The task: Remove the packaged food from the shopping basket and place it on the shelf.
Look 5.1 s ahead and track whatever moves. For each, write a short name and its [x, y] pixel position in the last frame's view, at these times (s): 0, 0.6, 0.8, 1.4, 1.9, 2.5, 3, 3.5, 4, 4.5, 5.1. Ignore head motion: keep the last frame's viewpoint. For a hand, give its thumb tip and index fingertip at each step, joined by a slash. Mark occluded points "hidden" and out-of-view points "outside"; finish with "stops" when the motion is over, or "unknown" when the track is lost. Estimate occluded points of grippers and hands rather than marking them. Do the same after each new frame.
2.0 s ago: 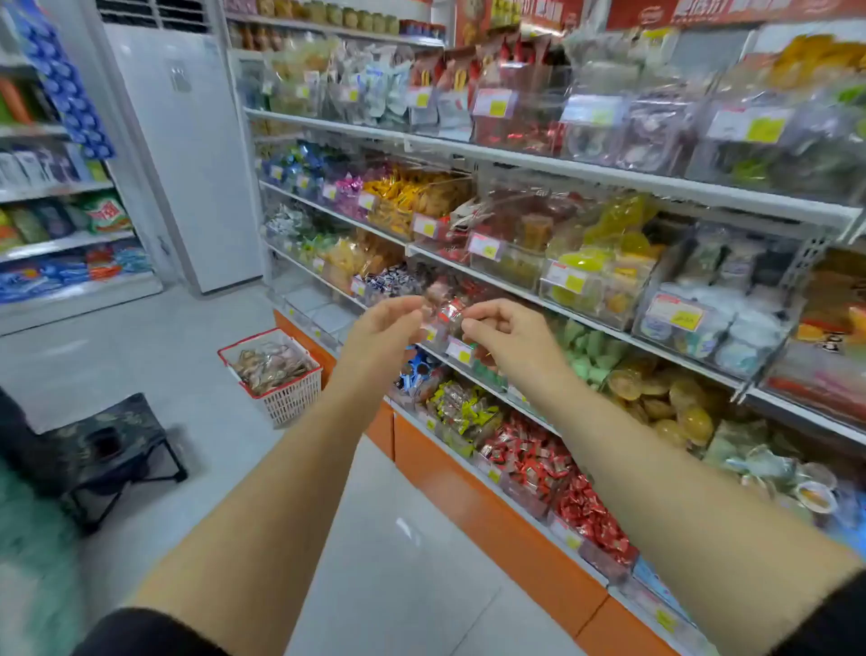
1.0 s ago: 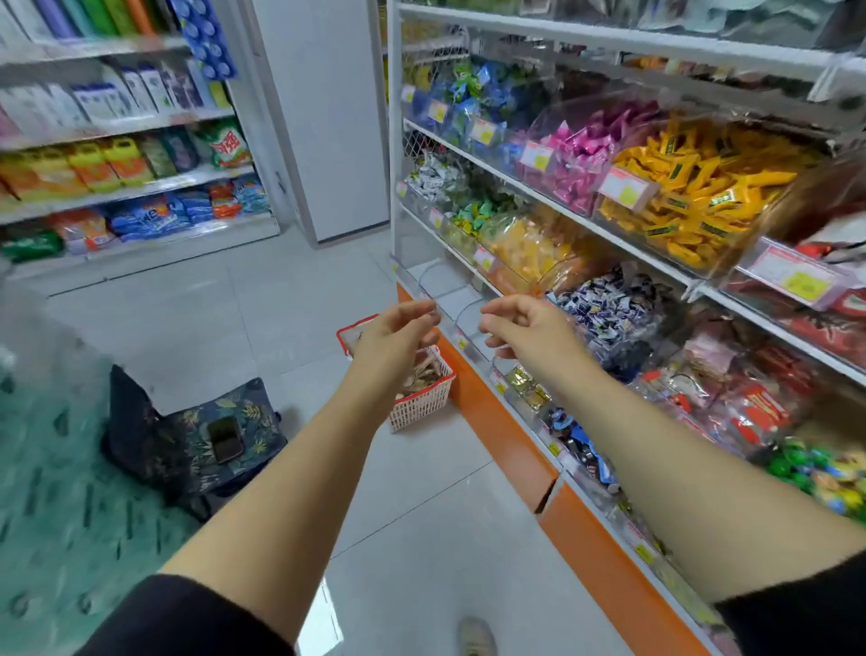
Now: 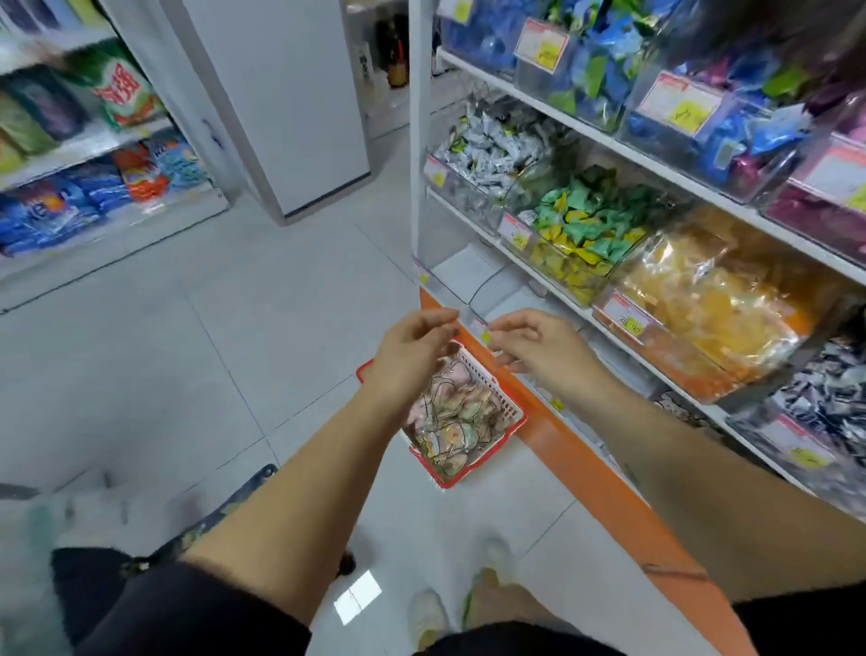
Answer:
orange fox jelly bean packet: hidden hidden hidden [403, 390] [403, 390] [403, 390] [438, 368] [423, 369] [423, 377] [419, 388] [404, 337]
orange fox jelly bean packet: hidden hidden hidden [437, 441] [437, 441] [437, 441] [437, 441] [437, 441] [437, 441] [423, 387] [411, 355]
left hand: [452, 331]/[460, 321] [429, 232]/[439, 228] [424, 218]/[436, 213] [417, 314]/[425, 315] [429, 365]/[436, 365] [414, 365]/[425, 359] [425, 360]/[430, 372] [425, 366]/[418, 364] [423, 368]/[432, 362] [426, 370]/[431, 380] [411, 357]/[417, 348]
right hand: [491, 340]/[489, 334] [452, 234]/[450, 230] [451, 233]/[451, 228] [439, 344]/[437, 343] [430, 385]/[431, 386] [424, 385]/[424, 387] [446, 384]/[442, 386] [438, 416]/[452, 410] [451, 443]/[456, 444] [429, 397]/[430, 395] [415, 390]/[420, 378]

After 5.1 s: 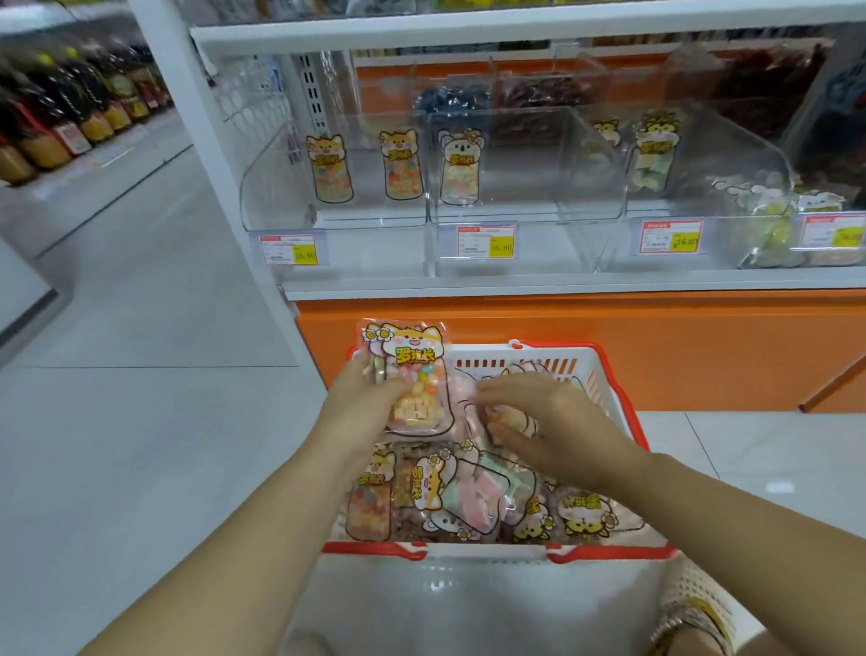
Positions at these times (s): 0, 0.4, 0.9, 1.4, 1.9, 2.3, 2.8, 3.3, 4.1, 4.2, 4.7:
orange fox jelly bean packet: [375, 354] [269, 384] [304, 361] [351, 315] hidden hidden hidden hidden hidden hidden hidden
orange fox jelly bean packet: [415, 379] [315, 405] [341, 380] [375, 332] hidden hidden hidden hidden hidden hidden hidden
orange fox jelly bean packet: [371, 495] [371, 495] [369, 463] [420, 326] [393, 282] [356, 264] [325, 160] [358, 170] [370, 179] stops
left hand: [419, 383]/[410, 360] [313, 411]/[302, 384] [338, 384]/[329, 358] [384, 331]/[376, 320] [398, 291]/[390, 273] [364, 283]/[353, 255] [326, 192]/[311, 146] [351, 188]/[343, 164] [352, 199]/[344, 192] [348, 201]/[345, 199] [347, 201]/[347, 201]
right hand: [491, 429]/[472, 400] [405, 471]/[404, 447] [389, 425]/[391, 433] [444, 283]/[432, 291] [428, 233]/[423, 231] [374, 243]/[402, 200] [351, 192]/[354, 151] [372, 190]/[376, 171] [380, 193]/[397, 179] stops

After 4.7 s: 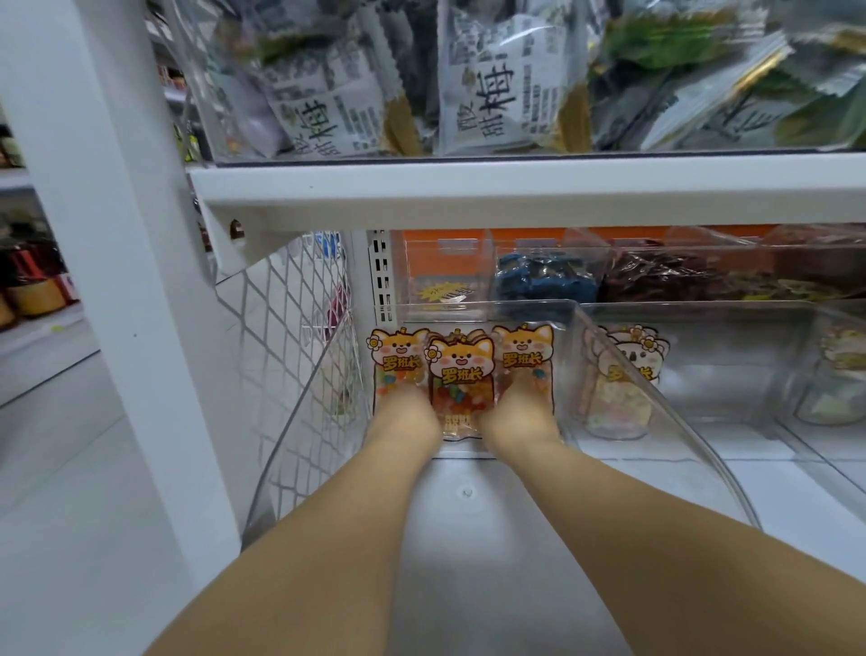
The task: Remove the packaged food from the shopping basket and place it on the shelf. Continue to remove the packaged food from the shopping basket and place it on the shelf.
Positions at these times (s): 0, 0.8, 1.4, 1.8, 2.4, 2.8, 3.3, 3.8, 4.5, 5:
left hand: [423, 419]/[419, 416] [508, 501]/[496, 420] outside outside outside outside outside unknown
right hand: [481, 414]/[507, 382] [551, 497]/[569, 427] outside outside outside outside outside unknown

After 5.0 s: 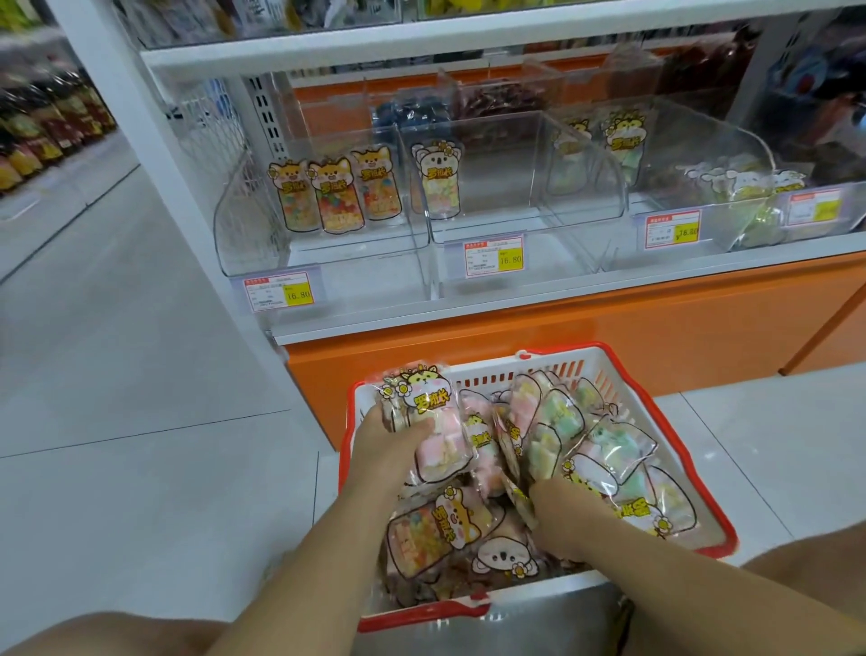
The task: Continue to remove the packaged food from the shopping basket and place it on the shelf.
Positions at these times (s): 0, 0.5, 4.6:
giraffe marshmallow packet: [433, 422] [454, 401] hidden
giraffe marshmallow packet: [521, 503] [503, 349] [652, 140]
left hand: [434, 419]/[413, 404] [450, 378]/[419, 373] [644, 170]/[625, 151]
right hand: [531, 525]/[543, 522] [526, 368]/[507, 359] [672, 146]/[660, 129]

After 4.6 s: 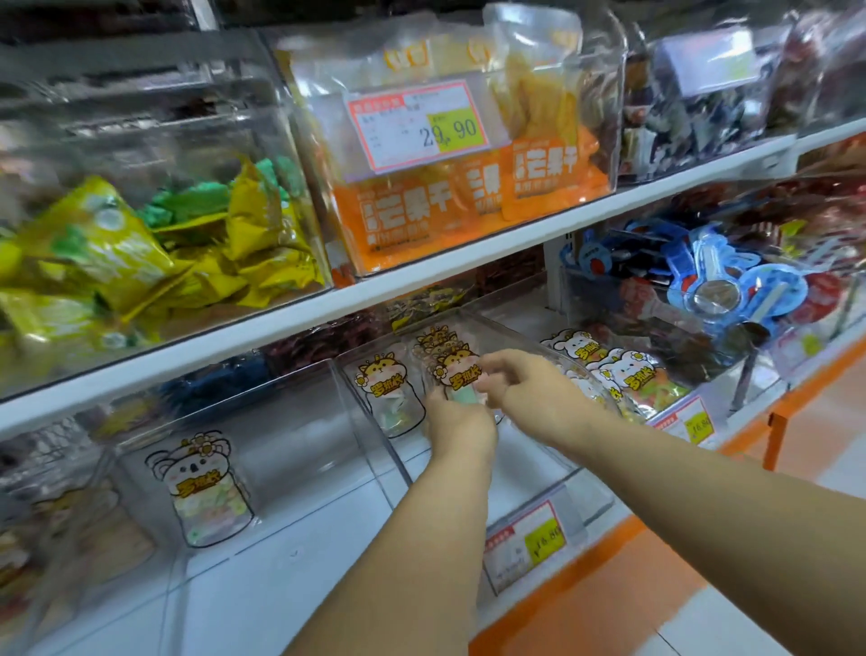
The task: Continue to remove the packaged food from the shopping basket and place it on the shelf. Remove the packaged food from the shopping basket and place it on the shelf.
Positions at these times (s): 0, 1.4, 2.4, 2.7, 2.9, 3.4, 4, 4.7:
left hand: [473, 412]/[445, 384] outside outside outside outside outside outside outside
right hand: [489, 387]/[465, 373] outside outside outside outside outside outside outside

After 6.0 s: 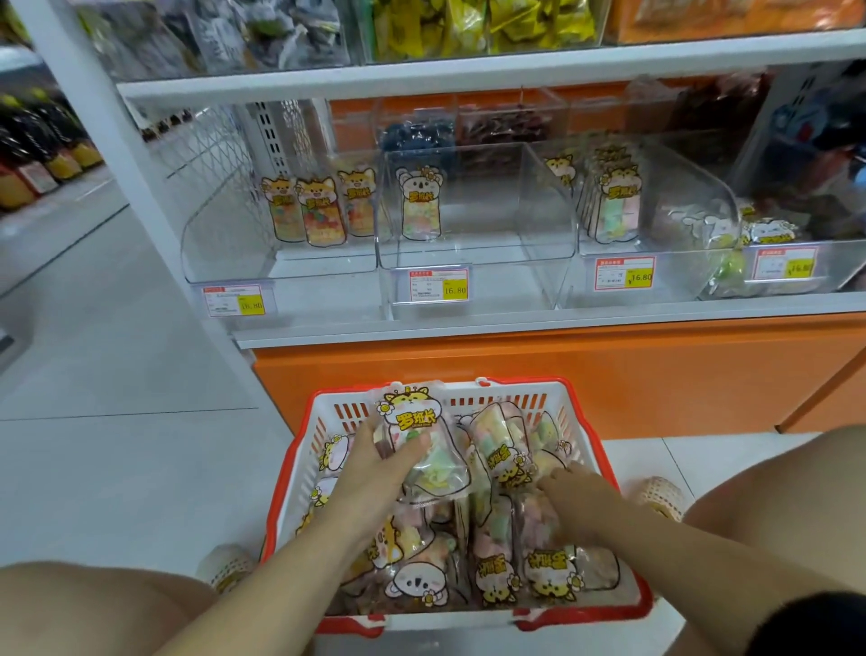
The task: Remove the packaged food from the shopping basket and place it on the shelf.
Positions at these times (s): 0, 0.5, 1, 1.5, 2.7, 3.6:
pastel giraffe marshmallow packet: [424, 444] [436, 441] [522, 334] [591, 246] [575, 219] [567, 211]
pastel giraffe marshmallow packet: [547, 544] [550, 407] [589, 294] [650, 226] hidden hidden
left hand: [424, 426]/[378, 400] [443, 432]/[394, 393] [521, 357]/[505, 324] [577, 270]/[562, 239] [568, 210]/[540, 184] [549, 198]/[544, 182]
right hand: [549, 545]/[540, 488] [559, 402]/[565, 390] [591, 316]/[600, 293] [628, 269]/[609, 246] [568, 223]/[583, 212] [562, 232]/[582, 219]

